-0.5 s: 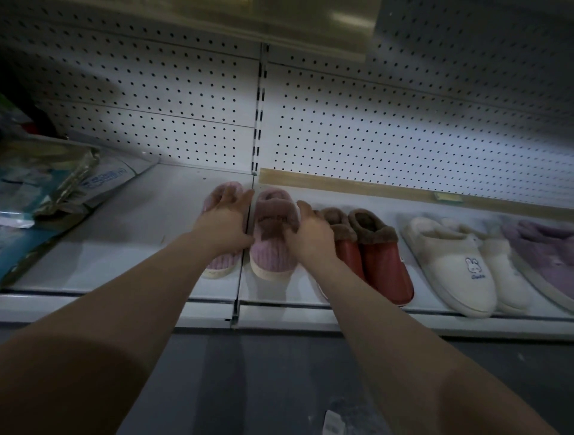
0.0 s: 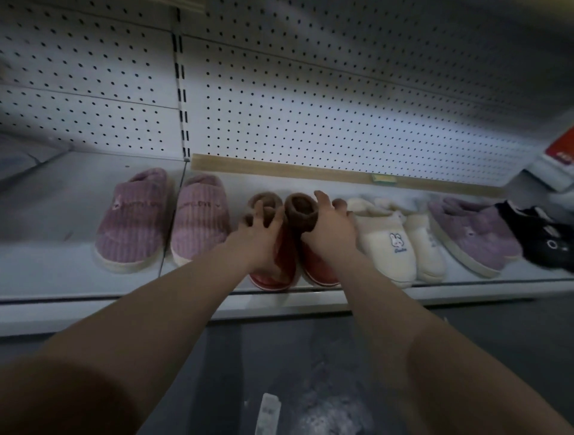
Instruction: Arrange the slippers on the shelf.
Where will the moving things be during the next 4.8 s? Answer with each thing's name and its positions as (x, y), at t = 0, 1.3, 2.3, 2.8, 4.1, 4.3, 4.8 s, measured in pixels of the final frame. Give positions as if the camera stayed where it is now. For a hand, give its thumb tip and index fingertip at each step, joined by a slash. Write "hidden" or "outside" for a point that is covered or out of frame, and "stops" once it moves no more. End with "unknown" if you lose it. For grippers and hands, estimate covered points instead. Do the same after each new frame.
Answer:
red slipper with brown fur collar: (272, 244) (277, 227) (278, 220) stops
red slipper with brown fur collar: (312, 240) (313, 225) stops
cream slipper with bunny design: (386, 244) (386, 244) (386, 244) (379, 241) (374, 222) stops
cream slipper with bunny design: (424, 244) (424, 244) (424, 244) (424, 244) (416, 223) (415, 223) (419, 221)
left hand: (279, 271)/(282, 206) (289, 260)/(288, 193) (391, 210)/(388, 179) (420, 266)/(412, 211) (395, 263)/(397, 214) (394, 264)/(397, 215) (414, 241)/(404, 209)
right hand: (307, 235)/(317, 195) (307, 233)/(332, 207) (418, 208)/(422, 189) (446, 240)/(447, 216) (409, 241)/(425, 221) (409, 239)/(425, 221) (429, 222)/(436, 218)

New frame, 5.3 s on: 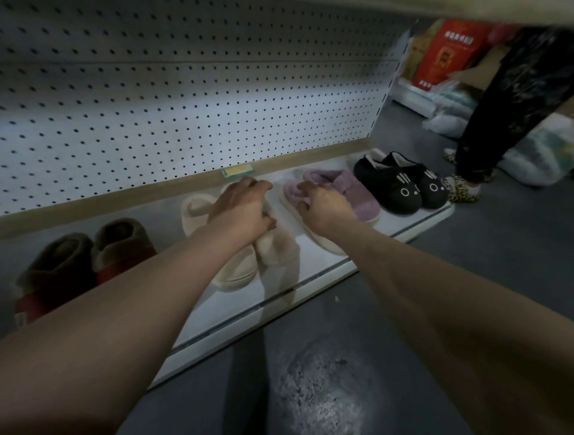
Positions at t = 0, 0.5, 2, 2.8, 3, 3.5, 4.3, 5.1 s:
purple ribbed slipper: (312, 215) (330, 217) (321, 199) (325, 201) (323, 204) (322, 204) (322, 203) (321, 199)
purple ribbed slipper: (353, 194) (342, 190) (344, 188) (350, 190) (346, 189) (345, 189) (347, 189) (351, 185)
left hand: (274, 218)/(270, 181) (344, 222)/(335, 197) (348, 226)/(338, 187) (348, 227)/(328, 173) (349, 228)/(332, 179) (347, 224)/(329, 178) (347, 224)/(327, 178) (402, 210)/(411, 177)
right hand: (303, 200)/(301, 189) (349, 200)/(345, 187) (349, 213)/(361, 184) (352, 213)/(367, 185) (349, 211)/(360, 184) (348, 216)/(361, 182) (351, 217)/(363, 184) (431, 195)/(436, 172)

